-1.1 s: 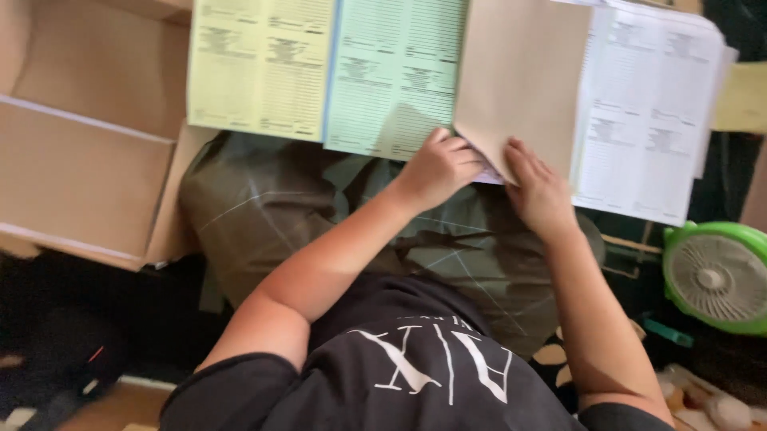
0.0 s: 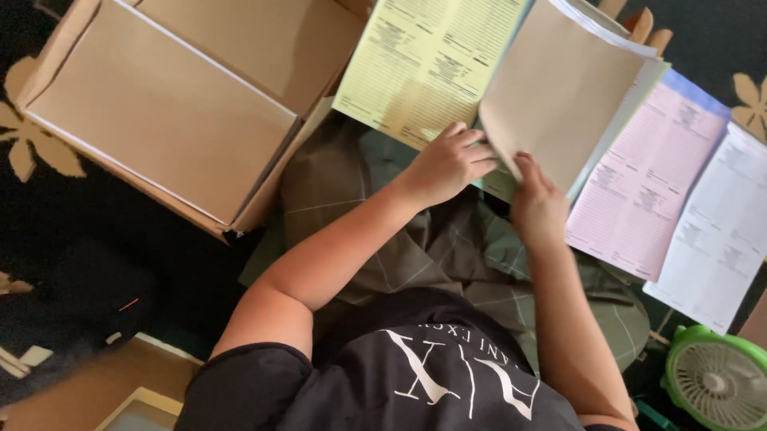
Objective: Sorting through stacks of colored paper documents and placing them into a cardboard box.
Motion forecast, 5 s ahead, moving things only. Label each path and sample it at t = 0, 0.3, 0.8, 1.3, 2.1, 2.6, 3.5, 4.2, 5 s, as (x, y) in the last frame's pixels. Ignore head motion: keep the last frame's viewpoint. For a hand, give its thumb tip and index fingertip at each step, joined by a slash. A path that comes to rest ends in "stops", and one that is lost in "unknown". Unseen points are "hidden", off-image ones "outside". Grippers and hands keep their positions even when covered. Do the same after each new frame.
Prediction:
paper stack with brown cover sheet: (566, 96) (590, 62) (439, 37) (436, 44) (444, 33) outside (756, 263) (662, 181) (671, 190)
left hand: (492, 162)/(493, 162) (382, 121)/(388, 86) (365, 133)/(354, 115) (363, 131)/(348, 115) (365, 97)/(368, 98) (654, 272)/(672, 272) (698, 305)/(697, 305) (565, 252)/(571, 239) (607, 254)/(603, 250)
right hand: (527, 188)/(523, 164) (608, 120)/(594, 92) (411, 114)/(404, 99) (405, 120)/(400, 100) (377, 121)/(395, 96) outside (696, 314)/(709, 290) (633, 248)/(623, 230) (607, 256)/(622, 232)

